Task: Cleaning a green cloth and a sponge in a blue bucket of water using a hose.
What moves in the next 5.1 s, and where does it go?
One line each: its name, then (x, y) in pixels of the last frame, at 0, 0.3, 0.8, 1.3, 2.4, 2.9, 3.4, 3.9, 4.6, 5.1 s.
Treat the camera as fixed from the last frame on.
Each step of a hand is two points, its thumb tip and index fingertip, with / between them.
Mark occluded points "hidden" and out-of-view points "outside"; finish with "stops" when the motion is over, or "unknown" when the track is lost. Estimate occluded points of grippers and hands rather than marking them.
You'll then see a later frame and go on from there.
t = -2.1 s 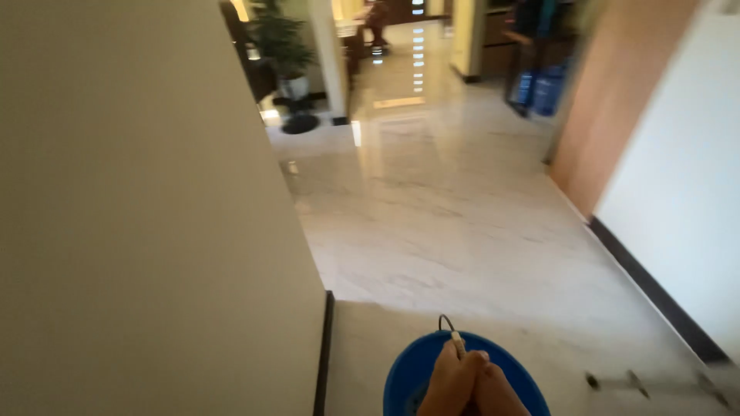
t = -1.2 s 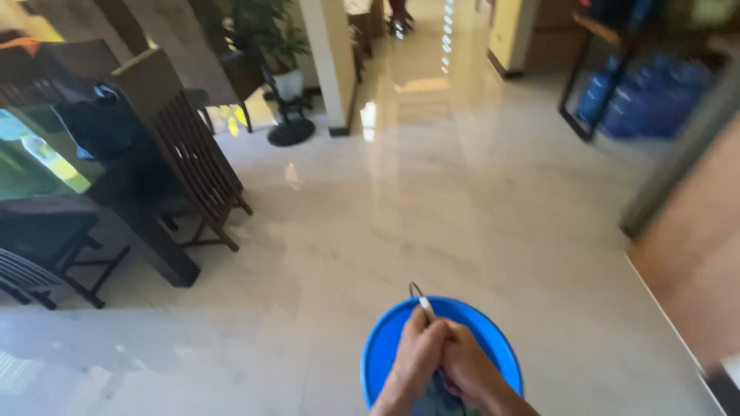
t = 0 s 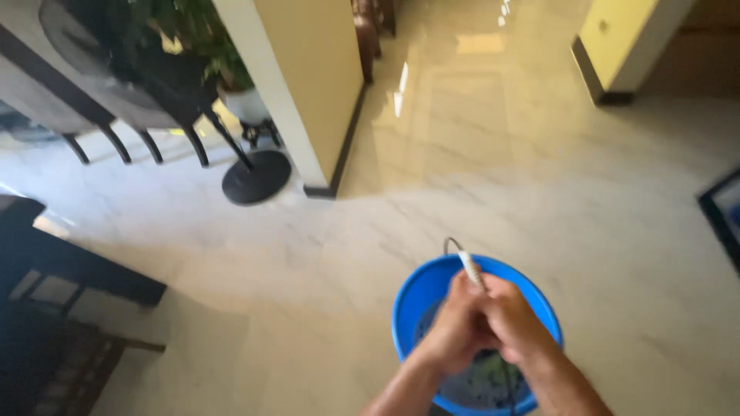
blue bucket with soapy water, cloth and sponge: (476, 335) (474, 102) outside outside outside outside outside outside outside outside
left hand: (483, 276)/(486, 261) (504, 68)/(495, 75) outside outside outside outside outside outside outside outside
right hand: (472, 281)/(461, 276) (487, 89)/(480, 92) outside outside outside outside outside outside outside outside

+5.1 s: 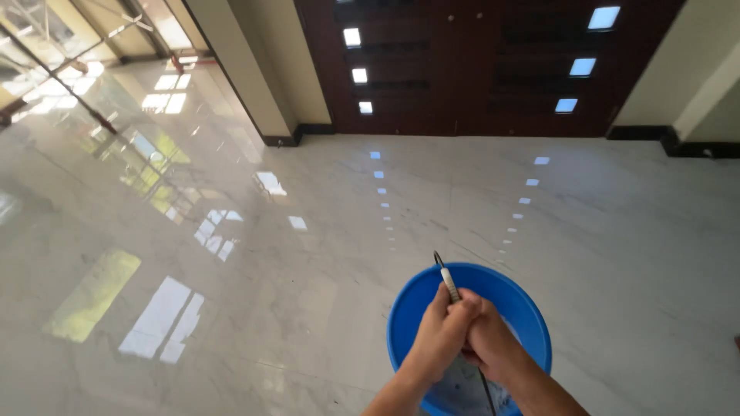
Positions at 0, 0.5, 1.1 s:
blue bucket with soapy water, cloth and sponge: (468, 343) (471, 92) (479, 8)
left hand: (474, 299)/(474, 293) (495, 57)/(483, 76) outside
right hand: (453, 306)/(445, 308) (483, 77)/(475, 83) outside/(475, 3)

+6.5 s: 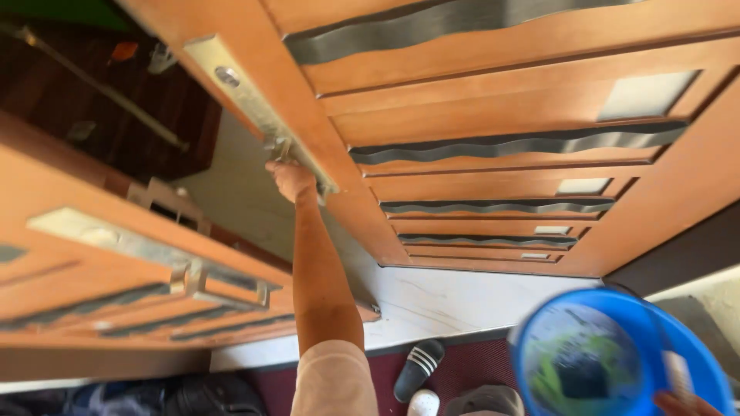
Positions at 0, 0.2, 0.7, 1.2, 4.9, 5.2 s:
blue bucket with soapy water, cloth and sponge: hidden (532, 334) (428, 340) (433, 357) hidden hidden
wooden door leaf with small square panes: (486, 133) (475, 146) (418, 193) (407, 215) hidden hidden
left hand: (289, 160)/(272, 165) (292, 178)/(270, 180) (258, 230)/(233, 232) (223, 284)/(219, 283) unknown

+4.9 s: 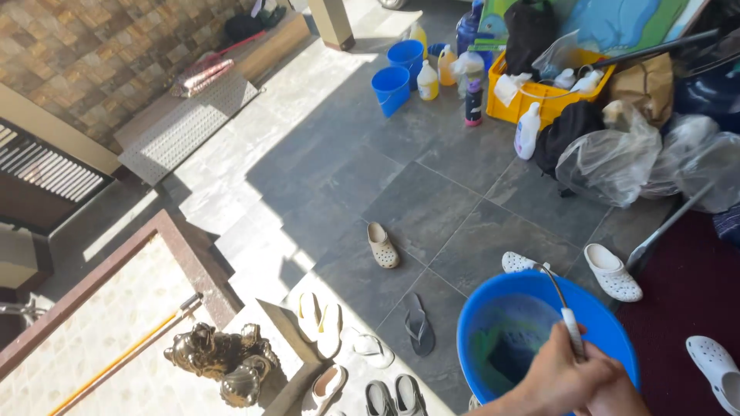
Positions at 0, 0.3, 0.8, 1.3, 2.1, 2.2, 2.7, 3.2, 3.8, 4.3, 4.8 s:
blue bucket with soapy water, cloth and sponge: (543, 349) (415, 226) (328, 104) (336, 18) outside outside outside outside outside outside outside
left hand: (605, 368)/(580, 337) (418, 212)/(411, 209) (330, 79)/(329, 86) (318, 9)/(319, 17) outside outside outside outside outside outside outside

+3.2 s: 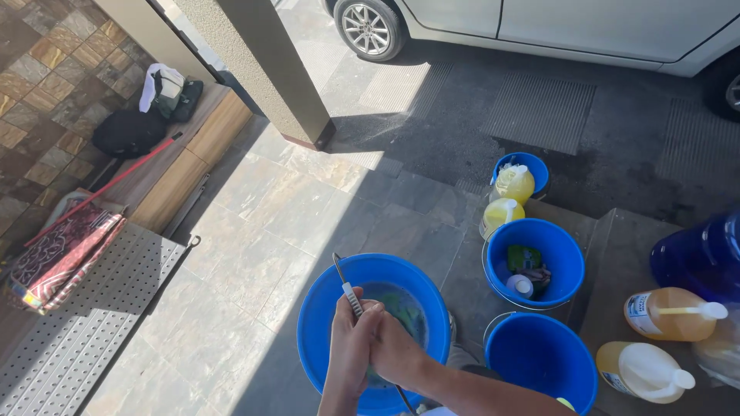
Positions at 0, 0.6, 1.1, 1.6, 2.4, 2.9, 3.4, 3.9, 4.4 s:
blue bucket with soapy water, cloth and sponge: (375, 333) (393, 144) (438, 64) (527, 15) (681, 35) outside outside outside outside
left hand: (375, 307)/(365, 292) (400, 125)/(395, 120) (456, 49)/(453, 49) (544, 2)/(542, 6) (713, 4)/(713, 12) outside outside outside outside
right hand: (349, 328)/(343, 326) (379, 130)/(376, 130) (437, 53)/(435, 52) (525, 15)/(526, 15) (680, 62)/(694, 64) outside outside outside outside

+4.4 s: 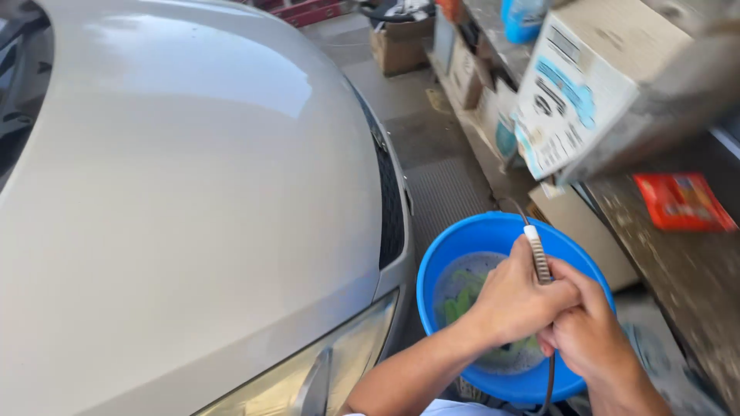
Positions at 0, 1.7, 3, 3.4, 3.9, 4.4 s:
blue bucket with soapy water, cloth and sponge: (513, 307) outside outside outside outside outside
left hand: (577, 285)/(542, 261) outside outside outside outside outside

